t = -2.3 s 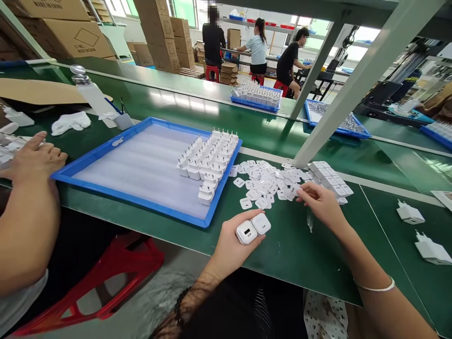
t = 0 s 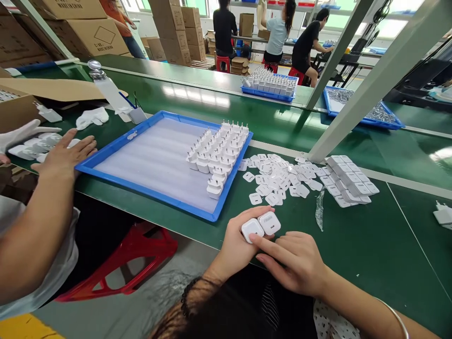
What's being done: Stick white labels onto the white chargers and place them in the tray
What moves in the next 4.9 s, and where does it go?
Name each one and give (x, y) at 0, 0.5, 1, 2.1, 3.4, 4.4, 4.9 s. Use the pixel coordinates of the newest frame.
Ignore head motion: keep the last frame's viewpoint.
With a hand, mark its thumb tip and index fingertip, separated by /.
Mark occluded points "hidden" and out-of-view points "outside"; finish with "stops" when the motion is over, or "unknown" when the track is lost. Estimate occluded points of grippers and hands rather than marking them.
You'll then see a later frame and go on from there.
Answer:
pair of white chargers: (261, 227) (257, 228) (194, 183) (204, 191) (203, 186) (204, 180) (204, 180)
white charger: (446, 218) (446, 218) (446, 218) (446, 218) (446, 218) (446, 218) outside
white charger: (444, 211) (444, 211) hidden hidden hidden hidden outside
left hand: (272, 235)/(271, 211) (269, 234)/(265, 210) (197, 187)/(195, 176) (198, 192)/(203, 186) (204, 196)/(207, 176) (204, 185)/(199, 167) (223, 201)/(235, 188)
right hand: (263, 254)/(249, 238) (259, 266)/(254, 231) (273, 248)/(261, 243) (268, 243)/(259, 246) (214, 197)/(210, 184) (434, 204)/(446, 198) (442, 238)/outside

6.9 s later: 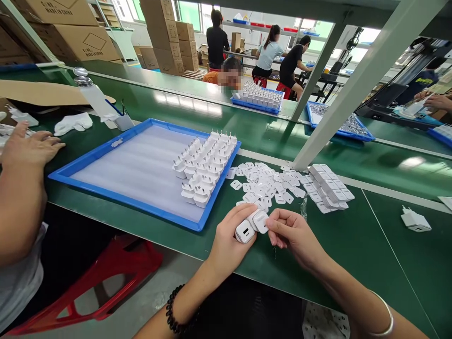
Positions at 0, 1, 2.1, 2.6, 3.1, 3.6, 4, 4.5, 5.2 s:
white charger: (258, 221) (259, 223) (255, 226) (247, 218) (249, 221) (250, 221) (251, 221) (254, 221) (254, 220)
white label: hidden hidden (285, 198) (264, 225) (250, 240) (250, 239) (251, 239) (252, 238) (251, 235)
left hand: (257, 229)/(259, 211) (257, 231)/(261, 214) (256, 234)/(260, 218) (249, 225)/(251, 207) (247, 228)/(253, 210) (247, 229)/(253, 210) (246, 229)/(254, 211) stops
right hand: (263, 220)/(272, 232) (260, 222)/(277, 237) (281, 199)/(288, 195) (266, 225)/(269, 228) (253, 236)/(262, 249) (252, 234)/(263, 248) (254, 232)/(264, 247) (253, 232)/(264, 246) (252, 232)/(261, 244)

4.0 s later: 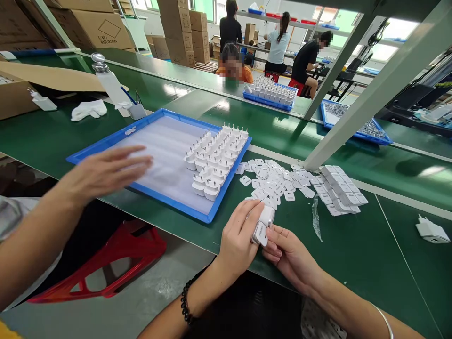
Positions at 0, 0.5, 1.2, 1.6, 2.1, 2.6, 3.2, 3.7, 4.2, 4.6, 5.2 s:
white charger: (258, 233) (261, 233) (260, 230) (254, 227) (258, 205) (263, 232) (264, 234) (265, 234) (262, 233) (259, 240) (204, 227)
white charger: (267, 216) (271, 216) (271, 215) (269, 217) (264, 207) (269, 213) (269, 213) (269, 213) (269, 213) (269, 213) (255, 227)
white label: (261, 234) (263, 233) (261, 230) (257, 228) (271, 222) (268, 233) (266, 234) (266, 234) (263, 233) (259, 240) (205, 220)
left hand: (256, 224)/(266, 207) (257, 224)/(270, 208) (260, 223)/(270, 207) (267, 225)/(270, 207) (248, 216)/(263, 198) (272, 226)/(273, 228) (273, 226)/(272, 232) (272, 225)/(272, 232) (276, 230)/(271, 234) (273, 247)/(269, 243) (224, 217)/(219, 231)
right hand: (265, 227)/(274, 243) (264, 227)/(274, 242) (263, 227)/(271, 240) (264, 226)/(272, 241) (276, 219)/(282, 231) (274, 229)/(278, 243) (271, 231)/(281, 246) (269, 230)/(283, 246) (266, 231)/(283, 243) (286, 216)/(281, 224) (256, 230)/(252, 220)

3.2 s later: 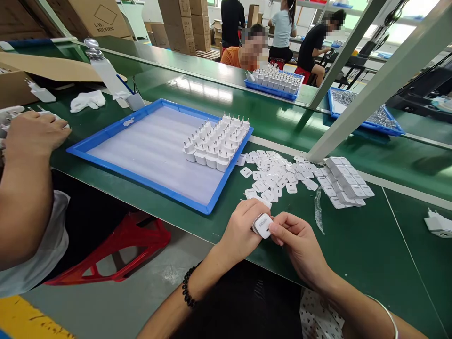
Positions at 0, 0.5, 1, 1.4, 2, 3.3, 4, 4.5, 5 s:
white charger: (262, 226) (263, 226) (260, 224) (256, 232) (203, 213) (196, 173) (200, 161) (205, 164) (205, 164)
white charger: (265, 202) (265, 202) (265, 202) (265, 202) (252, 219) (194, 166) (217, 168) stops
white charger: (439, 224) (439, 224) (439, 224) (439, 224) (439, 224) (439, 224) (439, 224) (439, 224) (434, 213)
white charger: hidden hidden hidden hidden hidden hidden outside outside (448, 220)
white label: (264, 226) (265, 226) (261, 224) (256, 232) (200, 211) hidden hidden hidden hidden
left hand: (271, 218)/(270, 224) (271, 217)/(270, 224) (275, 222)/(269, 226) (271, 239)/(267, 234) (219, 208)/(214, 222) (198, 178)/(192, 165) (204, 161)/(198, 156) (232, 195)/(234, 187) (228, 192)/(234, 189)
right hand: (269, 223)/(279, 238) (267, 221)/(282, 238) (264, 223)/(282, 235) (285, 208)/(279, 216) (255, 222)/(250, 211) (286, 203)/(284, 202) (397, 189)/(398, 185) outside (428, 205)/(436, 205)

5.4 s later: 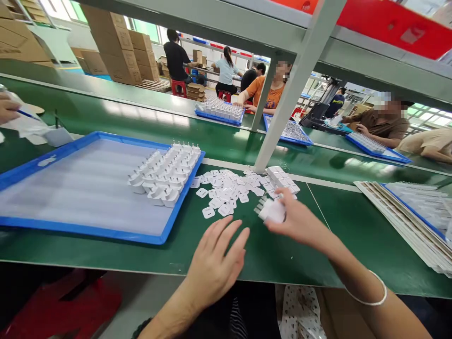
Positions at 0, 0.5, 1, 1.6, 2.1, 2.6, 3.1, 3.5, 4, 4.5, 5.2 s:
white charger: (268, 206) (224, 228) (220, 228) (226, 230) (220, 231) (223, 231) (223, 230) (223, 231) (231, 241) (223, 233) (225, 235)
white charger: (274, 213) (209, 238) (204, 236) (210, 236) (204, 243) (208, 241) (207, 240) (207, 240) (213, 247) (208, 244) (211, 246)
white label: hidden hidden hidden hidden hidden hidden hidden (263, 200) (237, 222) (232, 231) (228, 235)
white label: hidden hidden hidden hidden hidden hidden hidden hidden (230, 222) (219, 219) (221, 221)
left hand: (236, 248)/(247, 232) (230, 236)/(227, 222) (227, 237)/(222, 225) (232, 241)/(227, 228) (228, 240)/(221, 224) (230, 241)/(224, 226) (231, 241)/(224, 226) (230, 240)/(224, 226) (238, 255)/(234, 235) (228, 241)/(225, 225) (228, 243)/(226, 226)
right hand: (268, 223)/(272, 194) (246, 190)/(246, 183) (249, 199)/(250, 204) (249, 202)/(247, 202) (237, 224)/(233, 211) (247, 210)/(246, 208) (269, 197)/(269, 199) (265, 202)/(268, 206) (235, 225)/(247, 225) (231, 235)/(241, 240) (228, 238)/(240, 244)

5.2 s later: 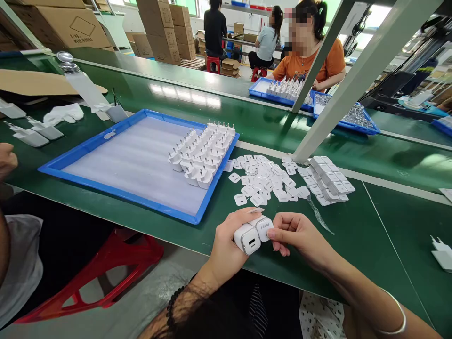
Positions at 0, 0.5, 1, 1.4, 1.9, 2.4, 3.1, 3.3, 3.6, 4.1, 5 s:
white charger: (263, 228) (264, 232) (264, 231) (265, 225) (266, 227) (266, 227) (267, 227) (266, 228) (268, 232) (274, 243) (266, 221)
white charger: (248, 239) (250, 244) (249, 243) (248, 235) (247, 237) (247, 239) (249, 238) (248, 238) (250, 244) (253, 248) (257, 238)
white label: (265, 229) (267, 232) (267, 231) (293, 224) (269, 227) (268, 227) (269, 226) (268, 227) (270, 231) (275, 244) (268, 220)
white label: (256, 210) (260, 212) (259, 212) (259, 206) (259, 208) (259, 208) (260, 208) (260, 209) (264, 214) (268, 218) (263, 240)
left hand: (263, 236)/(262, 218) (268, 241)/(268, 221) (267, 240)/(267, 220) (269, 233)/(266, 214) (269, 237)/(267, 217) (271, 238)/(267, 218) (272, 238)/(268, 217) (272, 240)/(268, 218) (271, 243)/(270, 223) (280, 256)/(280, 235) (263, 230)/(267, 216)
right hand: (266, 233)/(278, 240) (265, 234)/(284, 244) (264, 234)/(282, 243) (294, 225)/(306, 238) (271, 236)/(279, 241) (268, 232)/(280, 242) (267, 231)/(283, 242) (265, 232)/(285, 245) (262, 242)/(284, 238) (273, 219)/(279, 223) (267, 240)/(276, 248)

